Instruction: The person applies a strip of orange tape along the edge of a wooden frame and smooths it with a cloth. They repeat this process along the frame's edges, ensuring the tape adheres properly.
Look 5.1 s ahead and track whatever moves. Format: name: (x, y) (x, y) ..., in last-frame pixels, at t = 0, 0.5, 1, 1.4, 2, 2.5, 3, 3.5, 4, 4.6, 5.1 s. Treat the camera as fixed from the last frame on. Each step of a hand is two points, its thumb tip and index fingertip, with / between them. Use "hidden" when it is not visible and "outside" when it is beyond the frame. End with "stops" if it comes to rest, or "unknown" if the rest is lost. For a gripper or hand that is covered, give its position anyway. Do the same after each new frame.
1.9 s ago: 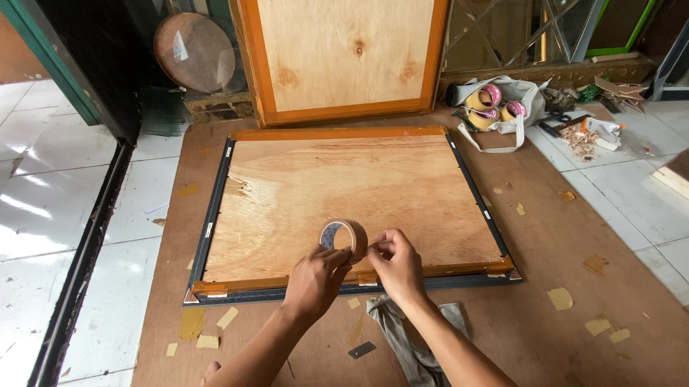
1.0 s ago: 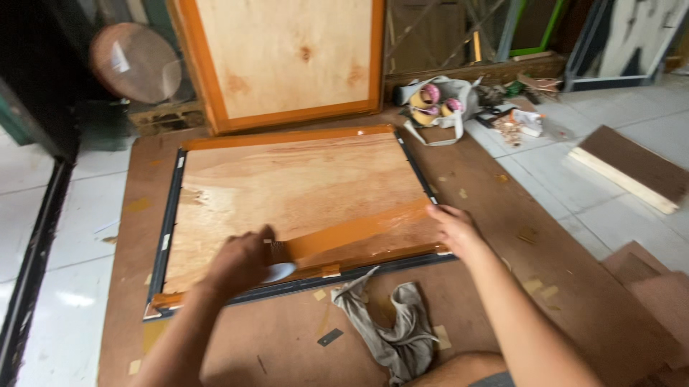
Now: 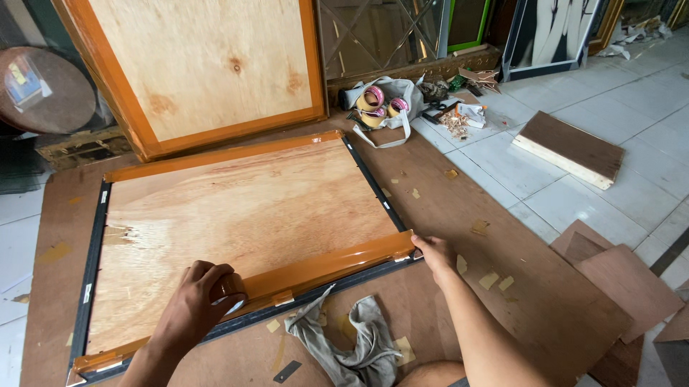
orange tape roll: (227, 292) (226, 292) (228, 292) (228, 291) (228, 290) (230, 293) (233, 290) (241, 288) (242, 286) (257, 278) (261, 277)
grey cloth: (347, 346) (347, 346) (347, 346) (347, 346) (372, 282) (303, 300) (376, 273) (398, 270) (314, 304) (324, 293) (408, 256)
black picture frame with plywood back: (242, 236) (242, 236) (242, 236) (242, 236) (242, 236) (242, 236) (242, 236) (242, 236) (242, 236) (259, 226) (259, 228)
left hand: (241, 300)/(234, 277) (239, 297)/(233, 275) (240, 297)/(234, 274) (242, 298)/(235, 272) (242, 300)/(236, 276) (244, 301)/(237, 275) (225, 306)/(224, 265) (231, 301)/(229, 259) (228, 300)/(236, 267) (245, 295)/(246, 261) (249, 296)/(248, 262)
right hand: (412, 236)/(414, 243) (412, 246)/(418, 221) (422, 240)/(414, 238) (369, 248)/(368, 247) (388, 252)/(379, 237) (314, 284)/(317, 264) (378, 257)/(378, 262) (406, 256)/(413, 235) (321, 297)/(314, 271) (332, 278)/(333, 257) (419, 240)/(418, 213)

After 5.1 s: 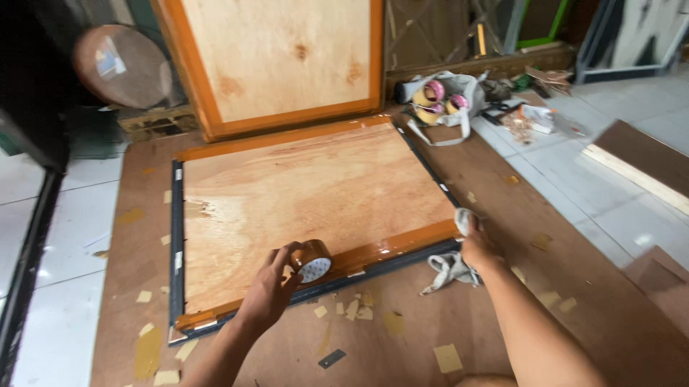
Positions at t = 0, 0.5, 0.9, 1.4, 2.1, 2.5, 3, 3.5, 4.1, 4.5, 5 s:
orange tape roll: (312, 261) (299, 269) (113, 333) (124, 335) (108, 324) (64, 263) (94, 328) (90, 334) (98, 332) (88, 334) (92, 334)
grey cloth: (454, 258) (334, 310) (350, 308) (351, 305) (312, 318) (390, 281) (389, 288) (386, 299) stops
left hand: (300, 277)/(301, 245) (289, 282)/(289, 249) (117, 344)/(115, 307) (155, 322)/(139, 307) (146, 317)/(129, 293) (87, 252)/(64, 215) (133, 299)/(124, 293) (113, 305)/(102, 307) (122, 307)/(118, 298) (116, 306)/(114, 297) (115, 307)/(112, 300)
right hand: (469, 243)/(470, 215) (342, 282)/(341, 252) (355, 278)/(340, 252) (357, 277)/(345, 251) (320, 290)/(322, 255) (392, 262)/(392, 228) (397, 269)/(395, 237) (279, 287)/(270, 287) (284, 271)/(289, 268) (265, 278)/(291, 280) (257, 276)/(259, 270)

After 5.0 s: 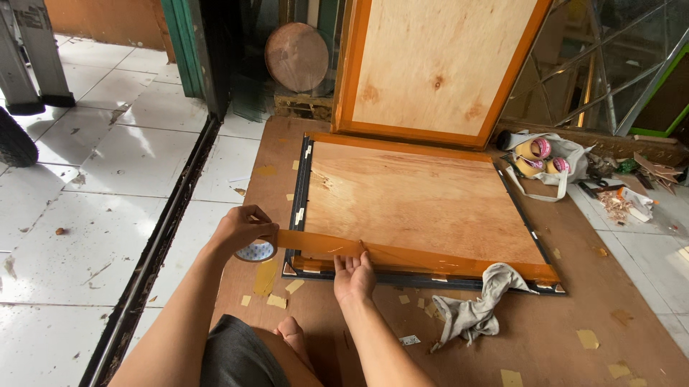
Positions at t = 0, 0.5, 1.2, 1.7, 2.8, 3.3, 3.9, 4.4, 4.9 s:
left hand: (278, 230)/(273, 224) (280, 228)/(274, 223) (277, 228)/(271, 222) (277, 228)/(272, 223) (280, 229)/(273, 224) (276, 227)/(271, 221) (274, 227)/(270, 222) (270, 224)/(265, 217) (262, 221)/(258, 221)
right hand: (366, 250)/(364, 247) (354, 248)/(360, 253) (358, 245)/(352, 251) (351, 243)/(353, 248) (397, 256)/(395, 253) (411, 263)/(410, 263) (414, 264)/(413, 263) (422, 276)/(426, 277) (375, 263)/(369, 265)

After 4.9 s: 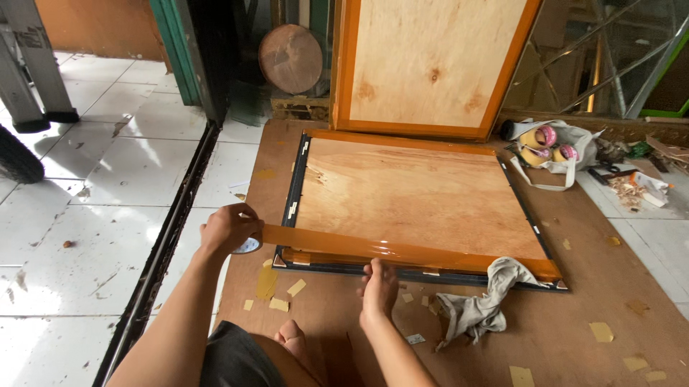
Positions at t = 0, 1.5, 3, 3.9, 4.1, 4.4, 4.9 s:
orange tape roll: (245, 238) (258, 253) (258, 255) (250, 253) stops
grey cloth: (483, 302) (524, 298) (447, 275) (470, 284) (463, 284) (416, 283) (549, 299)
left hand: (260, 225)/(256, 224) (279, 242)/(276, 239) (277, 245)/(273, 240) (286, 243)/(284, 228) (312, 246)/(314, 226) (339, 281)/(334, 246) (345, 296)/(358, 254)
right hand: (376, 261)/(370, 264) (534, 280)/(533, 243) (402, 278)/(394, 249) (467, 270)/(466, 246) (424, 267)/(427, 254) (388, 271)/(384, 250) (560, 268)/(550, 241)

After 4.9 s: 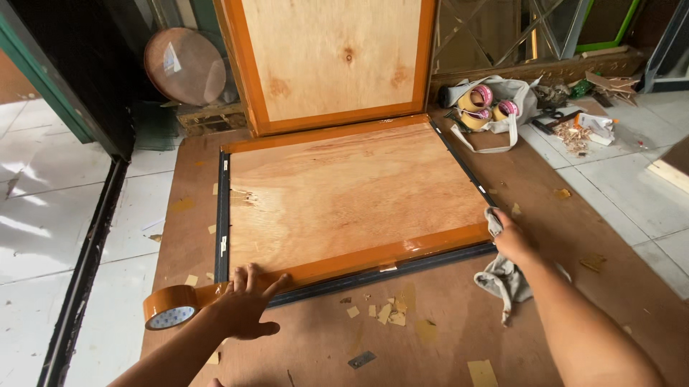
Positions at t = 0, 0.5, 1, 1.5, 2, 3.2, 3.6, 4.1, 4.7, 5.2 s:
orange tape roll: (170, 307) (170, 307) (168, 297) (204, 281) (204, 287) (203, 279) (219, 258) (293, 265) (365, 283) (272, 298)
grey cloth: (506, 269) (625, 325) stops
small dark blade: (362, 359) (362, 359) (353, 343) (228, 286) (218, 287) (259, 359) stops
left hand: (278, 330)/(288, 276) (310, 350)/(320, 298) (211, 304)/(221, 274) (196, 284)/(196, 274) (182, 296)/(191, 281) (187, 273)/(188, 270) (194, 285)/(193, 271) (282, 302)/(283, 278) (366, 308)/(371, 280) (263, 312)/(279, 289)
right hand: (507, 237)/(494, 210) (423, 285)/(413, 261) (350, 355)/(349, 348) (213, 289)/(231, 264) (205, 290)/(210, 287) (205, 280)/(225, 275) (319, 268)/(330, 251) (330, 296)/(315, 279) (401, 273)/(401, 273) (533, 265)/(537, 263)

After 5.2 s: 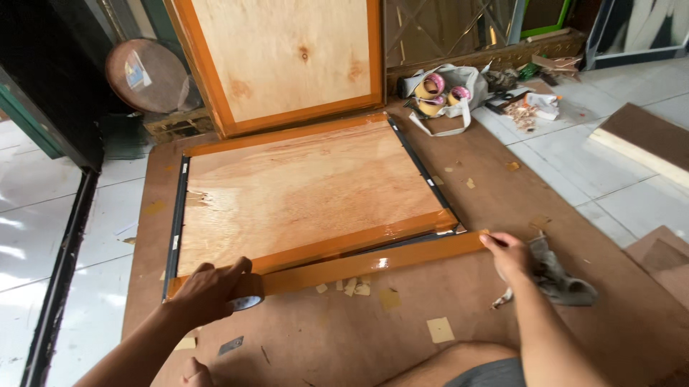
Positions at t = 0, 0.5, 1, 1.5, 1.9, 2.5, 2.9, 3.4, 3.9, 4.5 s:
orange tape roll: (244, 291) (223, 306) (228, 296) (226, 307) (238, 296) (240, 292) (241, 292) (244, 290) (243, 289) (236, 293)
left hand: (231, 300)/(244, 277) (236, 305)/(223, 287) (248, 287)/(231, 301) (242, 291)/(227, 309) (247, 287)/(236, 304) (248, 287)/(240, 300) (251, 287)/(240, 301) (251, 285)/(243, 298) (252, 286)/(244, 295) (242, 287)/(236, 299)
right hand: (481, 237)/(486, 235) (457, 235)/(459, 235) (460, 230)/(461, 230) (466, 231)/(468, 232) (459, 228)/(460, 232) (458, 228)/(460, 233) (457, 229)/(473, 223) (458, 228)/(461, 227) (469, 226)/(465, 224) (457, 236)/(457, 234)

